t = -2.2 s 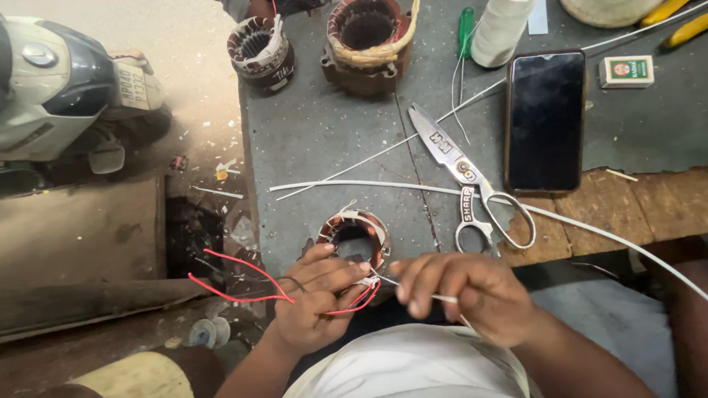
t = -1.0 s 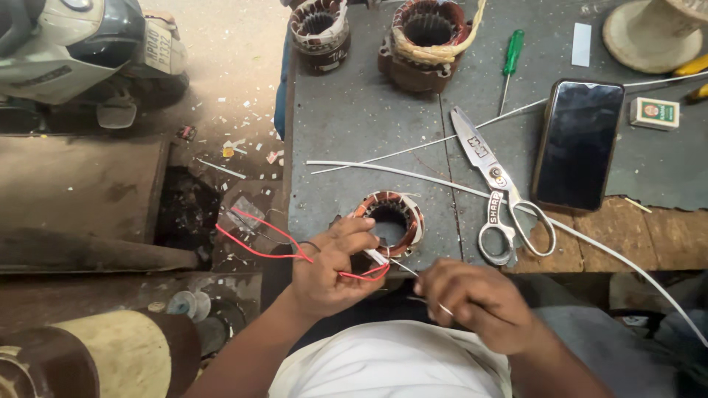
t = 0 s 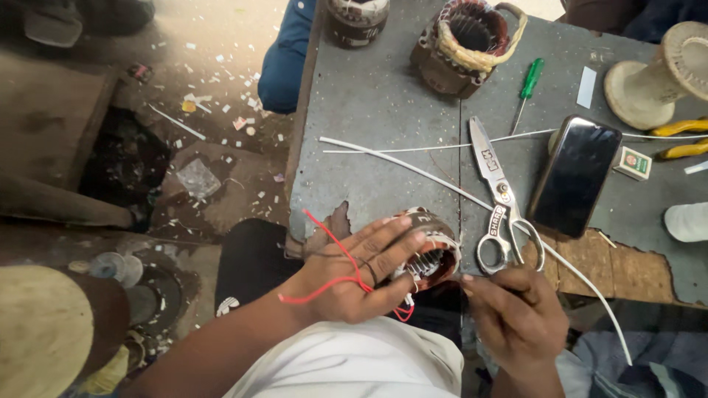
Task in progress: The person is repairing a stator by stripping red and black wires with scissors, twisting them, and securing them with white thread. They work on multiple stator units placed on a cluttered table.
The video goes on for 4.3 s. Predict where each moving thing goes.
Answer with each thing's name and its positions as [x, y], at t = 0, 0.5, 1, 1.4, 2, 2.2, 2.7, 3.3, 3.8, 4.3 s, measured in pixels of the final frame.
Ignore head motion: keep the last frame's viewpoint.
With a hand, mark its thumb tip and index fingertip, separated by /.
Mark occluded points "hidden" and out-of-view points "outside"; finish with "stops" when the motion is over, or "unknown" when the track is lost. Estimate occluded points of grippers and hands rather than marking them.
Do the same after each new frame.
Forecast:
small stator with red and black wires: [423, 250] [419, 249] [421, 248] [404, 223] [406, 214] stops
white binding thread: [456, 281] [454, 254] [453, 257] [445, 248] [441, 246] [430, 239] [426, 266] [429, 276] [431, 284] [449, 264]
left hand: [401, 282]/[402, 275] [402, 285]/[401, 280] [403, 285]/[399, 280] [402, 263]/[387, 230] [392, 260]/[418, 239] [394, 262]/[419, 241] [396, 264]/[418, 246] [396, 270]/[419, 248] [399, 261]/[419, 246] [411, 258]/[411, 245]
right hand: [471, 287]/[473, 277] [452, 281]/[443, 266] [448, 292]/[433, 267] [455, 282]/[439, 260] [417, 277]/[427, 266] [415, 266]/[421, 253] [448, 344]/[447, 309] [416, 266]/[430, 241] [430, 308]/[446, 308] [522, 292]/[494, 305]

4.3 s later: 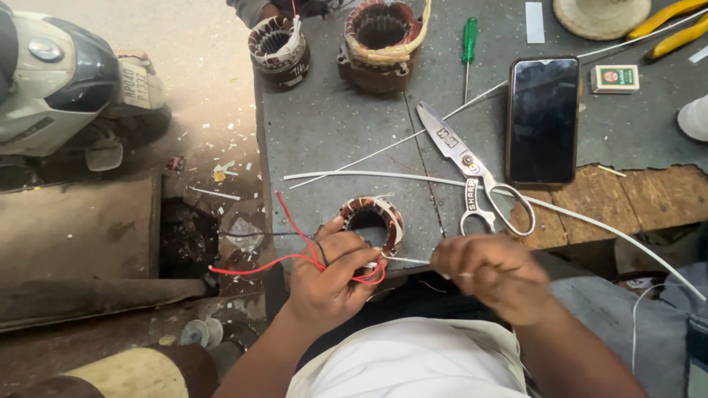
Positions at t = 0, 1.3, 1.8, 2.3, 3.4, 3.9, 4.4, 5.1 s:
small stator with red and black wires: [368, 227] [356, 224] [377, 257] [376, 258] [358, 225] [352, 225] [351, 224] [348, 219]
white binding thread: [415, 261] [464, 263] [436, 286] [420, 283] [382, 247] [379, 246] [375, 242] [375, 240]
left hand: [383, 264]/[375, 252] [357, 251]/[335, 239] [370, 299]/[366, 261] [370, 295]/[362, 296] [361, 250]/[339, 233] [362, 247]/[346, 233] [361, 245]/[352, 234] [358, 242]/[352, 230]
right hand: [484, 273]/[476, 290] [617, 289]/[614, 283] [459, 264]/[456, 256] [427, 271]/[422, 263] [369, 218]/[359, 215] [364, 215]/[357, 209] [360, 217]/[350, 209] [366, 231]/[365, 222]

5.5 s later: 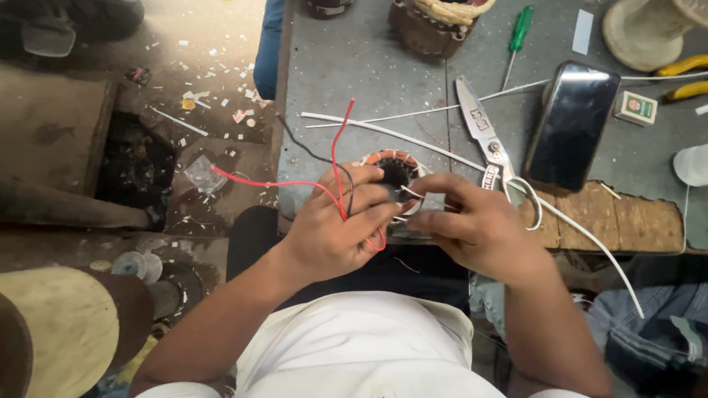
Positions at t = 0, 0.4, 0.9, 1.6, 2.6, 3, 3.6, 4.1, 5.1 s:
small stator with red and black wires: [391, 182] [395, 187] [397, 191] [394, 190] [409, 227] [411, 234] [409, 231] [384, 197] [388, 199]
white binding thread: [410, 197] [446, 250] [415, 228] [432, 228] [446, 274] [438, 260] [422, 249] [408, 239] [420, 220]
left hand: [383, 221]/[395, 206] [385, 221]/[398, 213] [385, 230]/[408, 215] [406, 229]/[401, 205] [400, 257]/[389, 247] [401, 274]/[398, 268] [399, 271]/[398, 261] [389, 234]/[370, 209] [388, 235]/[397, 226]
right hand: [422, 233]/[416, 219] [533, 316]/[530, 321] [411, 239]/[420, 228] [509, 269]/[483, 276] [492, 281]/[493, 271] [447, 256]/[441, 247] [441, 276]/[420, 252] [412, 261]/[425, 249] [400, 251]/[417, 231]

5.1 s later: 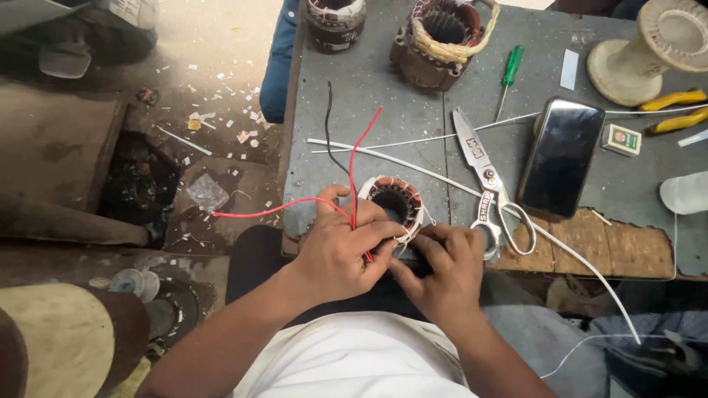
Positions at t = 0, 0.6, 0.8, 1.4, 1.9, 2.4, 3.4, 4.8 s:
white binding thread: [418, 230] [419, 244] [425, 244] [405, 239] [423, 237] [412, 251] [407, 266] [427, 244]
left hand: [389, 242]/[398, 233] [401, 242]/[396, 233] [402, 247]/[397, 236] [382, 245]/[381, 224] [386, 228]/[378, 219] [385, 237]/[375, 215] [392, 255]/[380, 248] [389, 243]/[398, 236]
right hand: [399, 260]/[415, 240] [470, 252]/[451, 266] [485, 251]/[463, 264] [456, 245]/[436, 260] [477, 236]/[484, 215] [442, 243]/[442, 235] [426, 263]/[406, 246] [481, 261]/[479, 261]

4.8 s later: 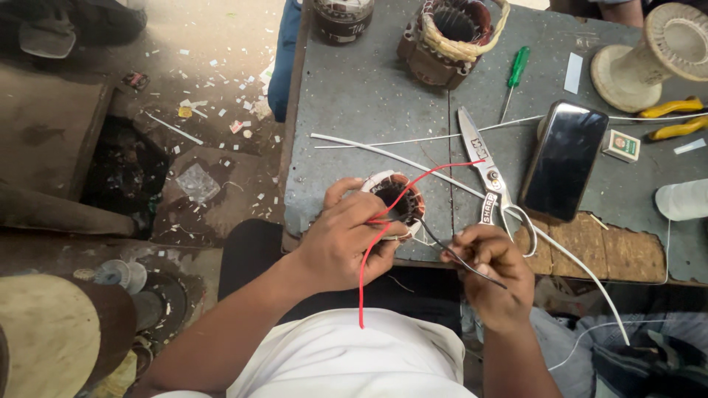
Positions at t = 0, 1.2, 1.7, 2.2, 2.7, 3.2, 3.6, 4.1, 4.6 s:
white binding thread: [427, 242] [400, 238] [402, 235] [398, 239] [396, 248] [393, 251] [394, 247] [404, 243] [400, 246]
left hand: [390, 240]/[401, 233] [373, 242]/[379, 223] [379, 233]/[375, 220] [381, 238]/[380, 223] [383, 237]/[379, 221] [384, 236]/[382, 221] [383, 235]/[382, 221] [381, 236]/[379, 221] [375, 235]/[382, 203]
right hand: [481, 261]/[479, 261] [466, 233]/[457, 234] [448, 233]/[443, 224] [434, 231]/[429, 225] [421, 255]/[423, 234] [414, 255]/[415, 246] [410, 251]/[415, 241] [443, 238]/[438, 232] [421, 236]/[422, 231]

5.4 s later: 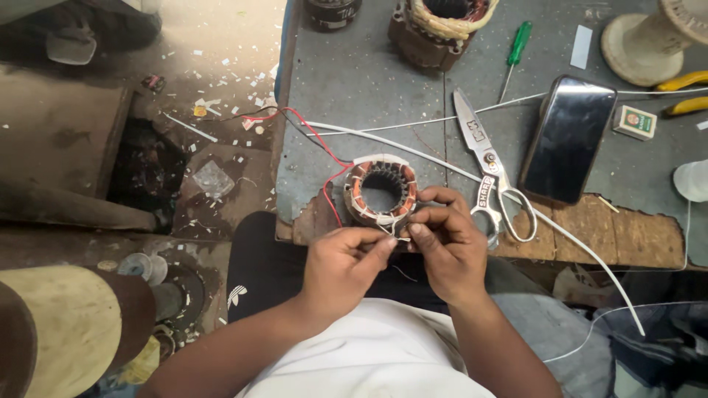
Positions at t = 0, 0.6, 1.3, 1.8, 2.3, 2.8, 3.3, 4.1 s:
white binding thread: [394, 232] [395, 235] [397, 235] [395, 237] [392, 233] [389, 235] [387, 227] [383, 222]
left hand: [390, 243]/[390, 241] [395, 258]/[384, 252] [390, 247]/[390, 243] [379, 247]/[374, 248] [375, 246]/[374, 249] [378, 246]/[376, 246] [380, 245]/[376, 240] [376, 245]/[373, 241]
right hand: [415, 225]/[415, 220] [416, 223]/[416, 218] [413, 222]/[415, 220] [425, 233]/[424, 230] [410, 234]/[410, 228] [405, 234]/[406, 225] [405, 236]/[390, 220] [407, 235]/[388, 226]

